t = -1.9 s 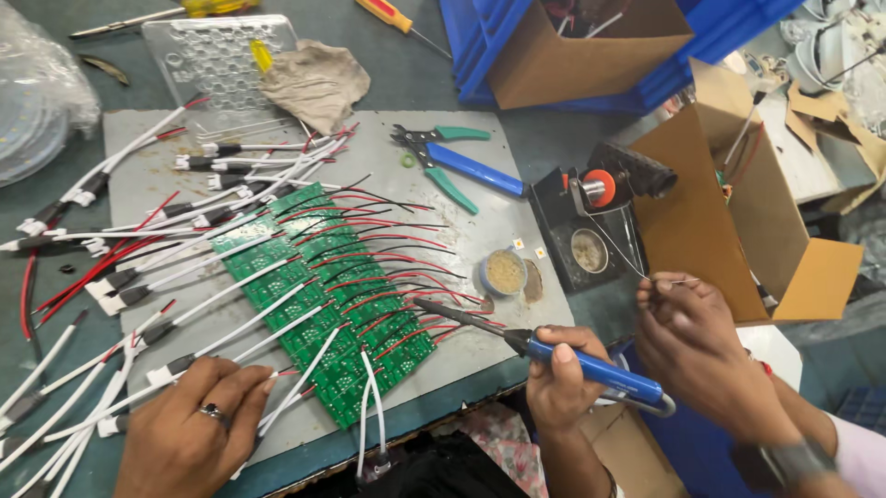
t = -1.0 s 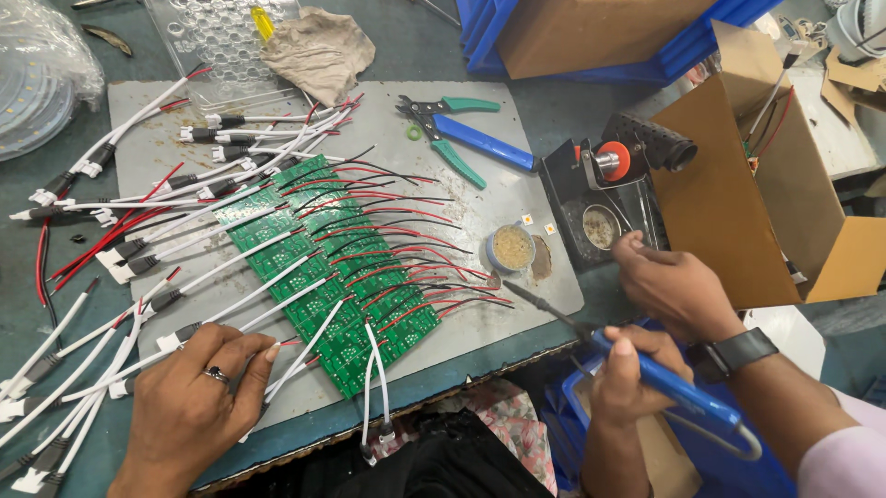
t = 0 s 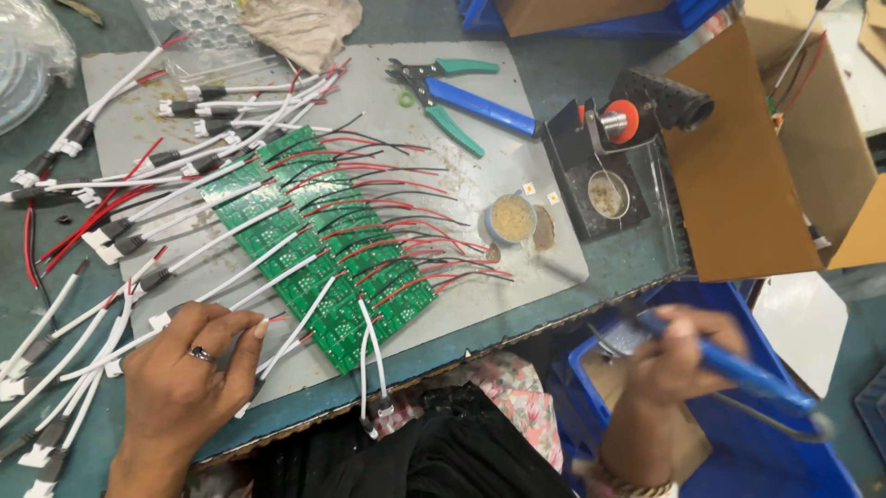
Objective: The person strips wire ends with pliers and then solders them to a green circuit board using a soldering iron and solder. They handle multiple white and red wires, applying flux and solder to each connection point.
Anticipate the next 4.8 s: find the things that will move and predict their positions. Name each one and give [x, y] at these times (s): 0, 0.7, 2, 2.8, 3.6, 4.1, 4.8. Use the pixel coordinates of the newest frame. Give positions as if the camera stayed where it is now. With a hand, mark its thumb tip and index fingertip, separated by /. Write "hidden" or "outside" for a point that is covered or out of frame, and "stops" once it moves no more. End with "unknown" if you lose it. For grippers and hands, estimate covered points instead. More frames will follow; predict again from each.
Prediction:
blue soldering iron: [685, 343] [768, 272] [590, 259] [617, 296] [655, 316] [651, 315] [638, 306]
white connector cable: [194, 343] [216, 339] [207, 348] [190, 340] [190, 349] [190, 351] [172, 375]
left hand: [261, 323]/[253, 319] [273, 319]/[265, 319] [267, 324]/[258, 324] [252, 318]/[247, 315] [254, 325]/[247, 321] [257, 326]/[248, 324] [251, 359]/[243, 351]
right hand: [690, 320]/[682, 323] [785, 280]/[784, 269] [569, 276]/[576, 275] [584, 310]/[608, 297] [681, 306]/[664, 308] [679, 305]/[659, 307] [647, 291]/[631, 300]

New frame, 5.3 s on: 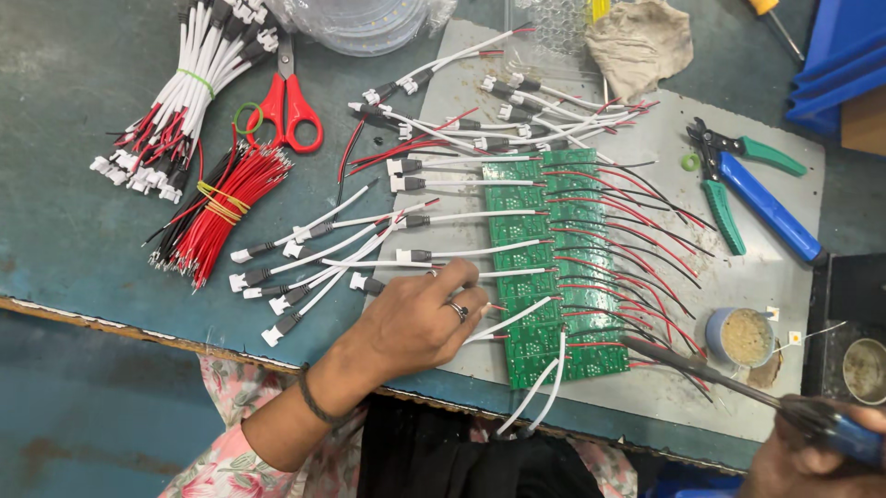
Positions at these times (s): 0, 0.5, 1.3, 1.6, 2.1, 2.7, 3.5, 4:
blue soldering iron: [803, 415] [685, 361] [663, 351] [663, 352] [663, 351] [665, 351] [662, 358] [657, 360]
right hand: [837, 401]/[808, 395] [704, 350]/[694, 348] [658, 335]/[654, 334] [656, 341]/[655, 333] [656, 336]/[658, 331] [662, 341]/[659, 328] [658, 349]/[657, 336] [642, 349]/[644, 342]

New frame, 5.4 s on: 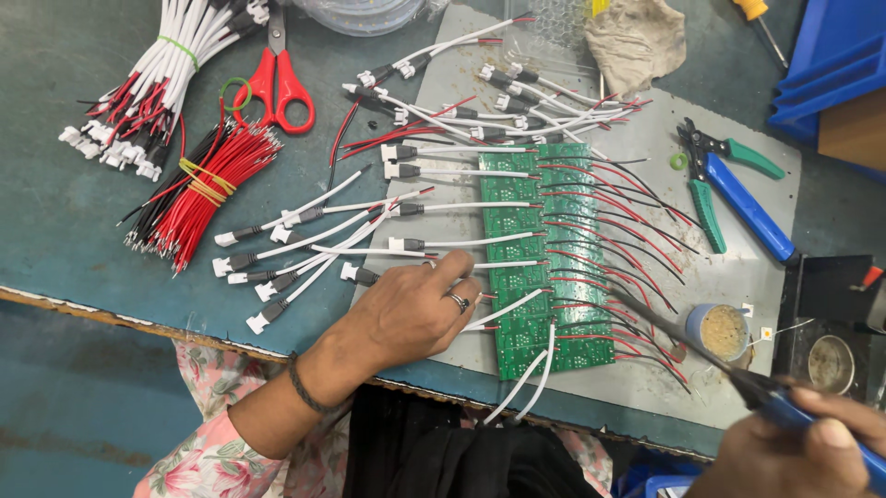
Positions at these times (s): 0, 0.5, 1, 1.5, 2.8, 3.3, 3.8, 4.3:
blue soldering iron: [768, 398] [861, 489] outside outside [848, 474] [681, 356] [645, 332] [649, 328]
white connector cable: [415, 285] [406, 279] [404, 278] [407, 281] [392, 294] stops
left hand: [471, 303]/[464, 296] [477, 292]/[465, 284] [464, 276]/[449, 270] [467, 281]/[450, 273] [471, 284]/[459, 287] [466, 289]/[456, 289] stops
right hand: [830, 403]/[841, 405] outside outside outside outside [700, 352]/[696, 346] [629, 313]/[624, 305] [643, 309]/[636, 306]

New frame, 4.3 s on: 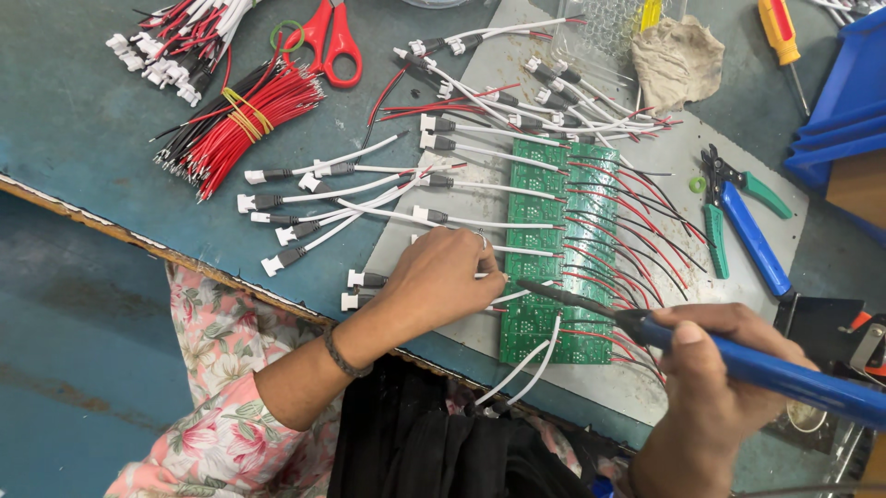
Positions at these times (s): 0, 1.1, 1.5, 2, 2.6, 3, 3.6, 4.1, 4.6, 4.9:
blue soldering iron: [685, 342] [672, 343] [688, 339] [681, 336] [674, 329] [690, 334] [692, 342] [702, 354] [758, 415] [754, 434]
white connector cable: [422, 278] [424, 278] [425, 278] [425, 277] [423, 276] [423, 276] [425, 277] [426, 277] [429, 280] [444, 281]
left hand: [495, 279]/[488, 279] [498, 278]/[487, 277] [497, 278]/[487, 276] [496, 277]/[486, 276] [493, 281]/[486, 280] [493, 281]/[486, 280] [492, 280]/[485, 279] [491, 278]/[483, 278] [496, 271]/[482, 271] [495, 251]/[473, 263]
right hand: [684, 322]/[672, 320] [656, 318]/[651, 314] [680, 317]/[669, 311] [667, 307]/[661, 303] [657, 306]/[648, 303] [679, 311]/[668, 305] [691, 321]/[679, 315] [705, 336]/[692, 331] [813, 425]/[798, 421] [800, 463]/[786, 428]

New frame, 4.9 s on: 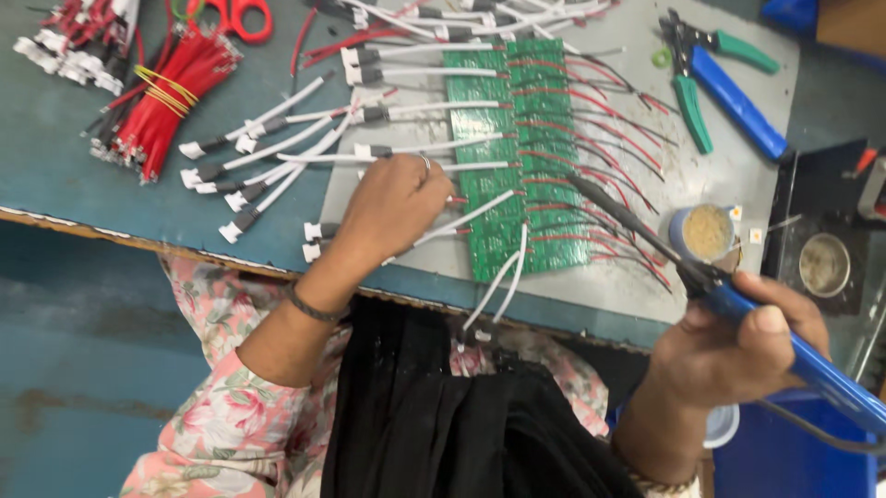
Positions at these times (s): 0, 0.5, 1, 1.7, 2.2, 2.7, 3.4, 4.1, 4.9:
blue soldering iron: [734, 304] [673, 242] [619, 228] [595, 235] [615, 240] [621, 240] [601, 229] [634, 210] [686, 258]
white connector cable: [385, 217] [383, 217] [389, 220] [381, 223] [392, 226] [408, 236] stops
green circuit board with wires: [515, 156] [515, 156] [515, 156] [515, 156] [515, 156] [519, 182] [522, 173] [520, 162] [537, 170]
left hand: [443, 180]/[428, 199] [440, 187]/[439, 193] [452, 205]/[456, 194] [443, 221]/[439, 220] [496, 265]/[447, 181] [495, 238]/[468, 178] [490, 72]/[431, 6] [637, 130]/[609, 28] [590, 94]/[597, 42]
right hand: [780, 321]/[768, 291] [653, 272]/[691, 239] [586, 253]/[599, 239] [560, 256]/[574, 245] [578, 256]/[596, 247] [585, 256]/[605, 245] [569, 247]/[581, 227] [590, 242]/[620, 225] [631, 285]/[664, 277]

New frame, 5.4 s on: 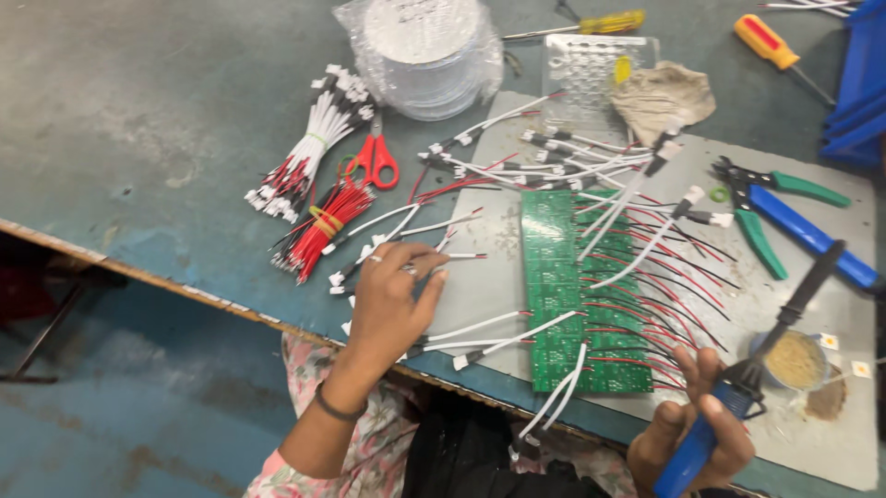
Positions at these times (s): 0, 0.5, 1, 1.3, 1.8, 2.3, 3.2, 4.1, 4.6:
blue soldering iron: [741, 380] [754, 401] outside outside outside outside outside outside outside
white connector cable: [415, 260] [464, 247] [607, 254] [753, 270] [779, 284] [784, 291] [762, 280] [768, 270] [507, 266]
left hand: [441, 275]/[442, 259] [516, 257]/[517, 248] [687, 293]/[697, 282] [790, 340]/[778, 332] [803, 346]/[789, 335] [802, 350]/[791, 336] [790, 340]/[776, 335] [795, 337]/[784, 329] [572, 303]/[584, 293]
right hand: [675, 408]/[716, 404] [680, 412]/[722, 415] [805, 439]/[856, 461] [814, 438]/[874, 463] [818, 456]/[880, 481] [817, 458]/[881, 485] [822, 460]/outside [828, 457]/outside [823, 463]/[880, 476]

